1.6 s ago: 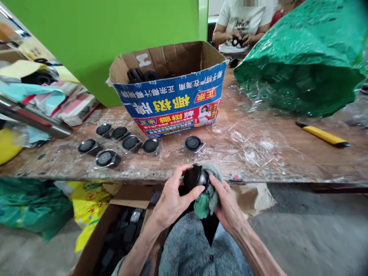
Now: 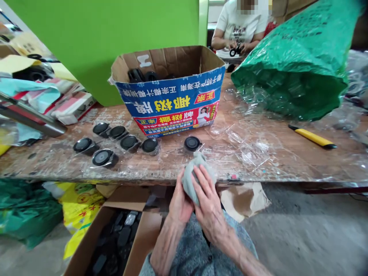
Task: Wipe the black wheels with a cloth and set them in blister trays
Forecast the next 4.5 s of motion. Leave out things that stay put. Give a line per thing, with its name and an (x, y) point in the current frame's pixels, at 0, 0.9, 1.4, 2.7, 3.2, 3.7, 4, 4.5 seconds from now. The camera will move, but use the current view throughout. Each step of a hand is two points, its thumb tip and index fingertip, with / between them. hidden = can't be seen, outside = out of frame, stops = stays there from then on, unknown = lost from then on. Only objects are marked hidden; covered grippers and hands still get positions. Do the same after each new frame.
grey-green cloth: (195, 175) (227, 207) (267, 167) (194, 165) (203, 175) hidden hidden hidden
printed cardboard box of wheels: (170, 92) (170, 92) (170, 92) (170, 92) (170, 92) (211, 62) (211, 60) (215, 59)
black wheel: hidden (218, 177) (257, 150) (156, 150) stops
clear blister tray: hidden hidden (253, 156) (161, 156) stops
left hand: (187, 168)/(199, 171) (220, 183)/(214, 164) (258, 164)/(249, 144) (156, 156)/(141, 141) (167, 154)/(170, 139) (187, 75)/(183, 77) (185, 78)/(184, 81) (183, 67)/(176, 64)
right hand: (195, 191)/(188, 172) (224, 183)/(221, 175) (261, 147)/(261, 146) (177, 152)/(184, 135) (196, 160)/(194, 156) unknown

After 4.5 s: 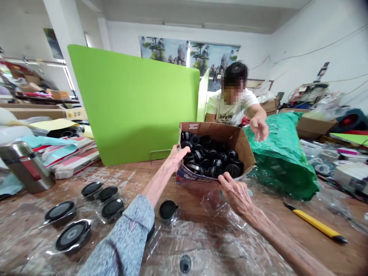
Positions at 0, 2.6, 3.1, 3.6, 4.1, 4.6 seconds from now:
grey-green cloth: hidden hidden hidden (239, 195) (246, 219) (225, 205)
printed cardboard box of wheels: (213, 153) (206, 154) (207, 155) (207, 158) (205, 158) (207, 163)
left hand: (190, 152)/(185, 148) (176, 150)/(176, 143) (177, 149)/(175, 143) (176, 150)/(174, 145) (172, 150)/(171, 147) (172, 156)/(172, 151)
right hand: (225, 184)/(220, 184) (234, 167)/(233, 173) unknown

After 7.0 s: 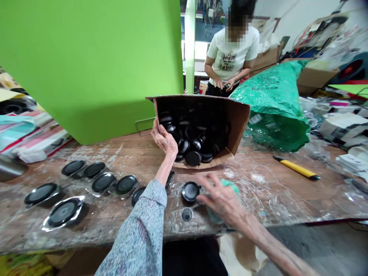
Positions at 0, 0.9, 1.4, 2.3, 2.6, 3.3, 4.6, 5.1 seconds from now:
grey-green cloth: (223, 199) (217, 191) (217, 195) (215, 194) (215, 193) (214, 194) (215, 243) outside
black wheel in blister tray: (169, 178) (169, 178) (163, 184) (147, 168) (115, 141) stops
black wheel: hidden hidden (169, 179) (169, 179) (169, 179) (169, 179) (199, 236) (196, 242)
left hand: (160, 126)/(156, 120) (161, 143)/(152, 138) (168, 195)/(165, 182) (150, 176)/(147, 161) (142, 163)/(136, 157) (165, 176)/(164, 164) (184, 223)/(198, 229) (183, 226)/(191, 228)
right hand: (203, 194)/(200, 177) (217, 171)/(218, 171) (198, 206)/(204, 190) (201, 208)/(205, 196) (201, 209)/(204, 195) (204, 207)/(204, 194) (212, 225)/(204, 236) outside/(196, 266)

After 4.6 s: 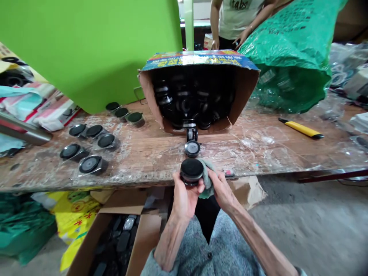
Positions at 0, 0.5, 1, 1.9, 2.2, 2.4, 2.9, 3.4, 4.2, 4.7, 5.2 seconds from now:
grey-green cloth: (208, 180) (193, 198) (213, 196) (270, 196) (276, 202) (271, 190) (244, 165) (263, 184) (227, 193) (214, 161) (208, 177)
black wheel: (191, 171) (190, 176) (195, 175) (270, 176) (273, 182) (263, 171) (230, 158) (231, 163) (128, 141) stops
clear blister tray: hidden hidden hidden (246, 142) (244, 143) (231, 162) (226, 164) (231, 166) (129, 144) stops
black wheel: (193, 148) (193, 148) (193, 148) (193, 148) (193, 148) (193, 148) (193, 148) (193, 148) (192, 149) (203, 172) (201, 156)
left hand: (182, 168)/(194, 172) (182, 170)/(189, 172) (190, 166)/(199, 167) (254, 148)/(251, 143) (242, 152)/(243, 152) (228, 170)/(229, 170) (227, 170)/(226, 161) (235, 177)/(230, 157) (199, 156)/(188, 145) (210, 183)/(207, 164) (204, 158)/(195, 147)
right hand: (205, 169)/(199, 177) (205, 204)/(190, 190) (221, 202)/(210, 189) (269, 182)/(262, 173) (277, 187)/(271, 182) (269, 174)/(262, 166) (239, 152)/(234, 146) (257, 171)/(257, 176) (223, 187)/(221, 179) (210, 163)/(205, 162) (213, 162)/(210, 157)

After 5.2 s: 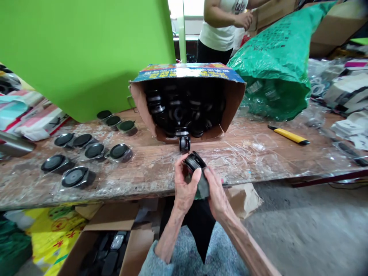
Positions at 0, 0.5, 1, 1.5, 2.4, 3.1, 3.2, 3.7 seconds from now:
grey-green cloth: (202, 186) (214, 167) (224, 176) (274, 183) (235, 198) (223, 167) (226, 172) (256, 152)
black wheel: (194, 165) (194, 168) (191, 178) (175, 170) (223, 172) (211, 158) (212, 161) (134, 153)
clear blister tray: hidden hidden hidden hidden hidden (210, 162) (211, 165) (134, 157)
left hand: (197, 167)/(188, 156) (184, 161)/(195, 162) (204, 183)/(192, 167) (187, 173)/(174, 161) (224, 184)/(219, 159) (215, 170)/(208, 152) (213, 172)/(206, 155) (164, 159)/(150, 149)
right hand: (206, 171)/(203, 166) (210, 175)/(206, 161) (222, 175)/(216, 166) (260, 176)/(267, 171) (228, 171)/(222, 167) (213, 157)/(213, 150) (219, 156)/(217, 150) (252, 143)/(252, 141)

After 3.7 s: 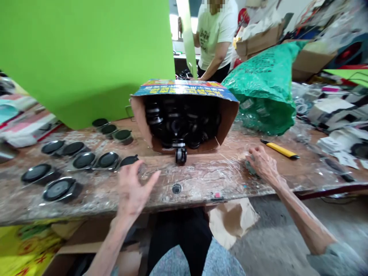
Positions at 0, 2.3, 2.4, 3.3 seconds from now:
grey-green cloth: (251, 166) (196, 205) (201, 194) (201, 205)
black wheel: (181, 156) (178, 181) (178, 181) (181, 182)
left hand: (159, 172)/(145, 161) (170, 175)/(184, 177) (172, 175)/(184, 176) (188, 188)/(181, 171)
right hand: (246, 157)/(246, 155) (199, 198)/(193, 186) (200, 193)/(195, 180) (202, 215)/(190, 214)

